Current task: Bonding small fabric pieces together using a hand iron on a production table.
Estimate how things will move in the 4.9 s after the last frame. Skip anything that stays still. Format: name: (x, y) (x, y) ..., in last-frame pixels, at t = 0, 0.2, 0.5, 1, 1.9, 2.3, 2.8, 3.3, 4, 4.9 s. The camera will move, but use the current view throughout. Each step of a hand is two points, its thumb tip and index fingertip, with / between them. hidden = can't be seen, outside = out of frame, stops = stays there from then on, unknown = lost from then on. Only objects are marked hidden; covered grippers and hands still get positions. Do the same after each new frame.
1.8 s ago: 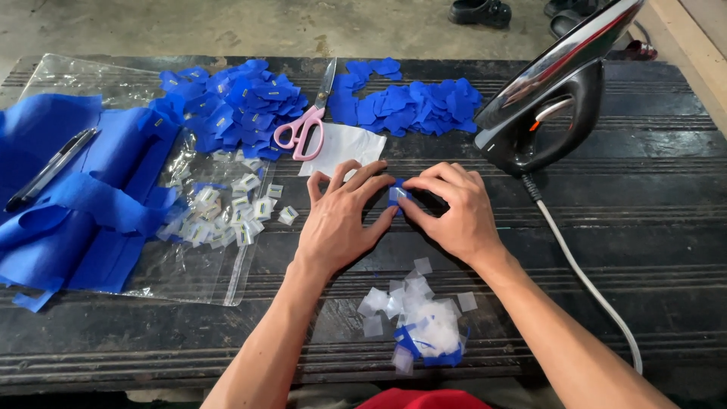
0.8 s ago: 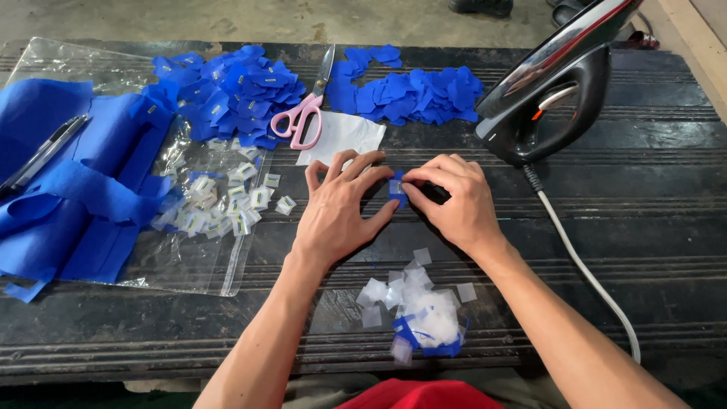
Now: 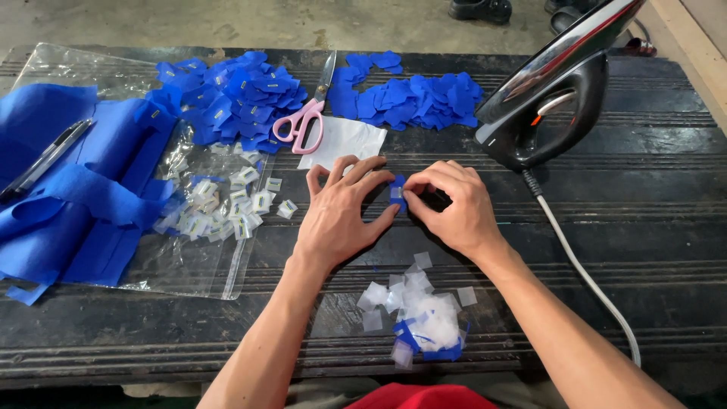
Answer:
clear backing film square: (398, 193) (404, 194) (419, 211) (412, 255) stops
left hand: (395, 209)/(392, 181) (395, 209)/(392, 181) (396, 209)/(391, 182) (389, 202)/(389, 189) (391, 201)/(383, 154) (380, 196)/(372, 159) (378, 190)/(375, 158) (385, 198)/(377, 158) (387, 200)/(375, 153) (392, 202)/(386, 179)
right hand: (401, 193)/(404, 189) (402, 196)/(406, 195) (423, 202)/(431, 205) (417, 211)/(407, 194) (385, 191)/(393, 166) (389, 192)/(395, 170) (396, 190)/(401, 170) (391, 194)/(399, 172) (397, 191)/(398, 167) (391, 199)/(395, 175)

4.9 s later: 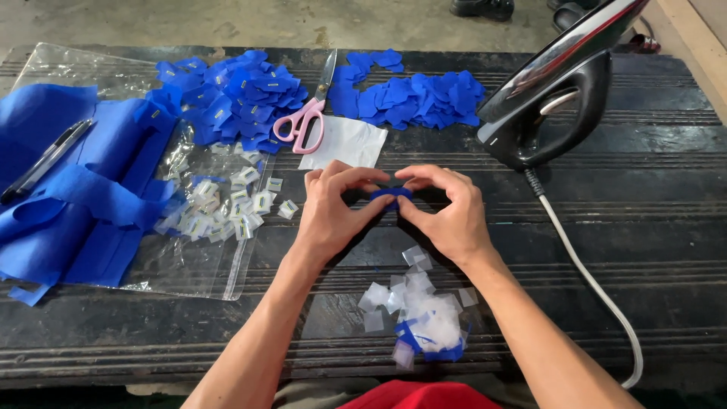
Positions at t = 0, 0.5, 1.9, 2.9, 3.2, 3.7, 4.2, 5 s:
left hand: (393, 204)/(386, 181) (386, 195)/(373, 161) (390, 193)/(376, 163) (393, 193)/(382, 167) (387, 190)/(380, 167) (375, 180)/(376, 170) (221, 102)/(218, 104) (311, 119)/(315, 131)
right hand: (391, 201)/(395, 176) (395, 194)/(400, 172) (396, 197)/(396, 177) (394, 194)/(392, 175) (396, 192)/(391, 177) (402, 183)/(396, 172) (406, 185)/(398, 174) (408, 187)/(397, 178)

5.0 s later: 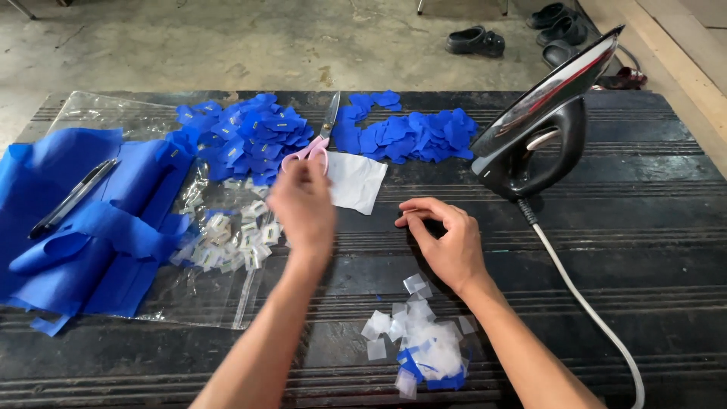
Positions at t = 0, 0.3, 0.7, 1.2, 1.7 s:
small plain blue fabric piece: hidden hidden (399, 150) (400, 155) (399, 166)
left hand: (318, 157)/(322, 167) (389, 203)/(387, 194) (382, 202)/(381, 206) stops
right hand: (409, 218)/(398, 210) (405, 209)/(394, 205) (390, 183)/(392, 156) (391, 188)/(392, 161) (404, 193)/(397, 176)

